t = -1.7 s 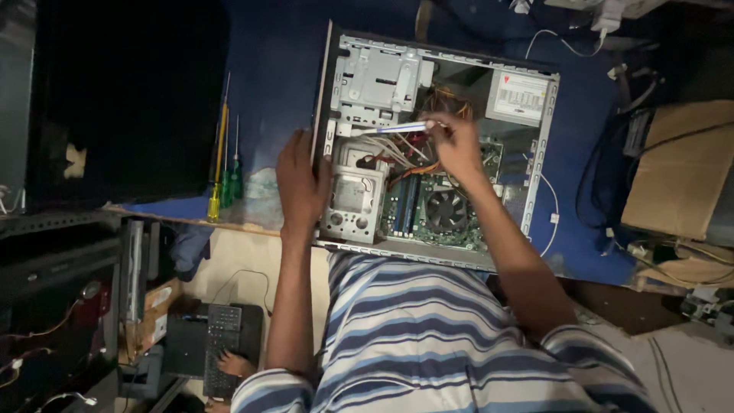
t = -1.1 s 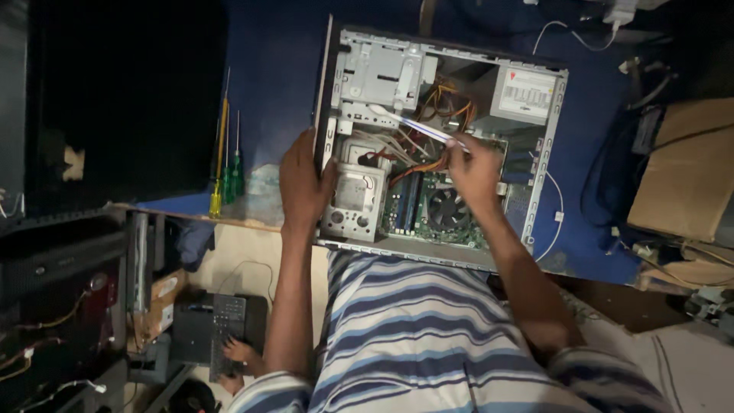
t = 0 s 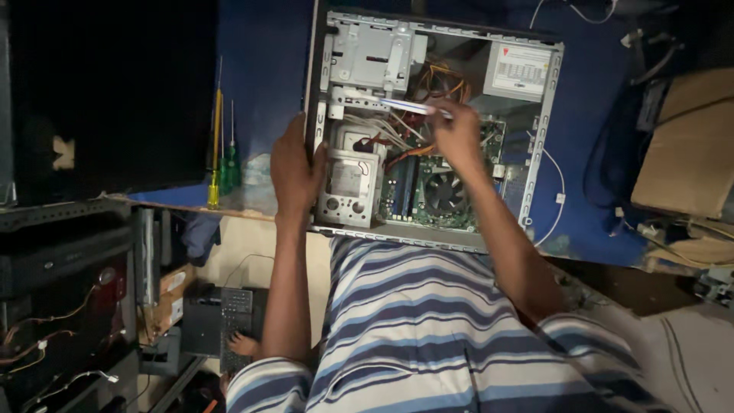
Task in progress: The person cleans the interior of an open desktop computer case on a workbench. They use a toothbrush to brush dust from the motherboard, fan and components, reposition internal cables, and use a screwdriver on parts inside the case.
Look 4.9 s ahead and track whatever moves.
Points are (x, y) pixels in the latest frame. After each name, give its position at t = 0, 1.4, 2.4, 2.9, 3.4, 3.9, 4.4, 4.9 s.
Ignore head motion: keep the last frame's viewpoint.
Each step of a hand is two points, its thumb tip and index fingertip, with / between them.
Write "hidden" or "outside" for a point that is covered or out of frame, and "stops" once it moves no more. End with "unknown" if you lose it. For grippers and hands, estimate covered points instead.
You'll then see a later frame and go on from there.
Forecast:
white and blue toothbrush: (397, 103) (445, 58) (516, 151) (506, 154) (515, 147) (488, 124) (379, 53) (394, 41)
left hand: (322, 146)/(302, 113) (323, 144)/(303, 112) (374, 107)/(387, 64) (371, 110)/(383, 67) (388, 102)/(376, 94) (393, 91)/(381, 88) (312, 111)/(294, 98) (326, 110)/(309, 93)
right hand: (435, 111)/(433, 107) (483, 78)/(476, 82) (537, 187)/(535, 186) (530, 188)/(530, 185) (537, 178)/(533, 178) (515, 158)/(510, 159) (417, 75)/(418, 77) (450, 48)/(443, 54)

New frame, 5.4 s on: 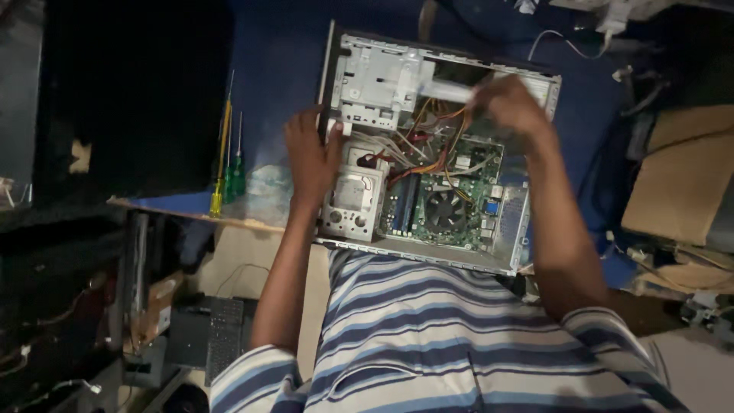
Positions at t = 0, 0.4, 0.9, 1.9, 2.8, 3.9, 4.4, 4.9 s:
white and blue toothbrush: (445, 91) (452, 164) (487, 196) (480, 203) (493, 203) (460, 242) (477, 207) (479, 208)
bundle of orange, red and yellow power wires: (440, 140) (440, 140) (440, 140) (440, 140) (441, 123) stops
left hand: (337, 126)/(320, 108) (333, 125)/(318, 110) (329, 126)/(314, 108) (326, 132)/(313, 111) (446, 187)/(462, 179) (421, 191)/(426, 184) (415, 192)/(414, 189) (420, 189)/(428, 184)
right hand: (475, 102)/(470, 109) (495, 156)/(487, 156) (517, 209)/(514, 211) (507, 219)/(512, 224) (515, 208)/(529, 227) (483, 272)/(488, 268) (498, 228)/(488, 212) (497, 229)/(493, 213)

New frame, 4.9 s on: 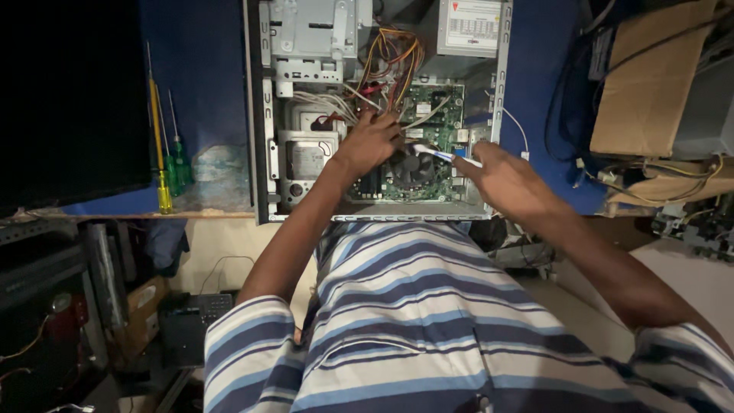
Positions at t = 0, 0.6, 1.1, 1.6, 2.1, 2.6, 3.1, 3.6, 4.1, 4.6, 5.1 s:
white and blue toothbrush: (447, 157) (443, 175) (492, 154) (462, 166) (423, 190) (411, 185) (406, 167) (454, 151) (444, 155) (405, 131) (437, 140)
left hand: (387, 148)/(394, 142) (390, 148)/(396, 144) (400, 154)/(414, 132) (353, 120)/(361, 108) (284, 95)/(282, 71) (285, 97)/(284, 72) (289, 97)/(286, 72) (295, 102)/(290, 74) (292, 101)/(290, 73) (397, 140)/(399, 124) (431, 138)/(427, 126)
right hand: (469, 175)/(462, 160) (470, 187)/(458, 178) (513, 156)/(506, 153) (493, 178)/(483, 167) (449, 213)/(444, 203) (429, 210)/(426, 198) (417, 159)/(401, 164) (453, 148)/(458, 143) (443, 171)/(451, 159) (402, 137)/(406, 118) (439, 160)/(426, 152)

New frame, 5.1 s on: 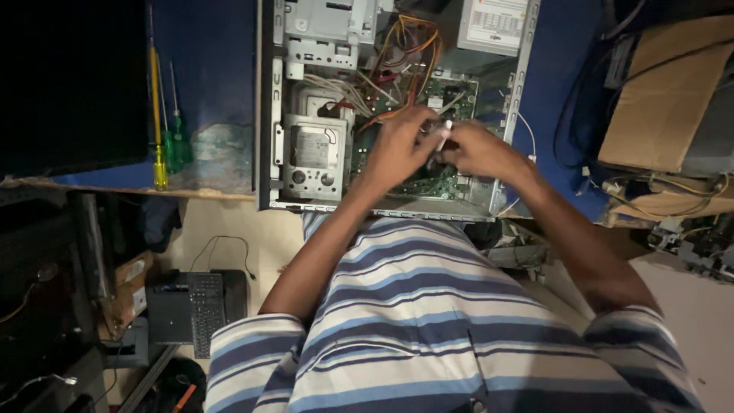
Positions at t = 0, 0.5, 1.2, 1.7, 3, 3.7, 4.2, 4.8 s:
white and blue toothbrush: (444, 135) (422, 180) (436, 121) hidden (510, 120) (457, 129) (455, 146) (535, 152)
left hand: (440, 133)/(436, 121) (418, 186)/(421, 177) (435, 123)/(431, 112) (408, 164)/(420, 152) (416, 119)/(423, 92) (414, 113)/(406, 92) (420, 111)/(415, 63) (410, 134)/(426, 124)
right hand: (444, 157)/(432, 147) (403, 187)/(400, 174) (443, 144)/(437, 132) (412, 172)/(406, 164) (511, 119)/(505, 113) (470, 131)/(463, 126) (470, 158)/(466, 149) (539, 165)/(546, 163)

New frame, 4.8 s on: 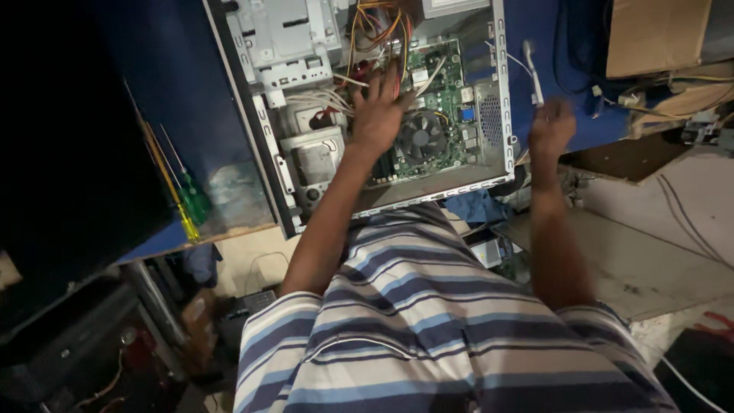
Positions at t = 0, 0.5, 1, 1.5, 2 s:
white and blue toothbrush: (536, 83) (523, 74) stops
bundle of orange, red and yellow power wires: (388, 39) (391, 51) (394, 55) (399, 50) (401, 49)
right hand: (544, 94)/(551, 90) (429, 111)/(429, 107) (433, 112)/(441, 108) (432, 55)/(424, 49) (437, 57)/(434, 55)

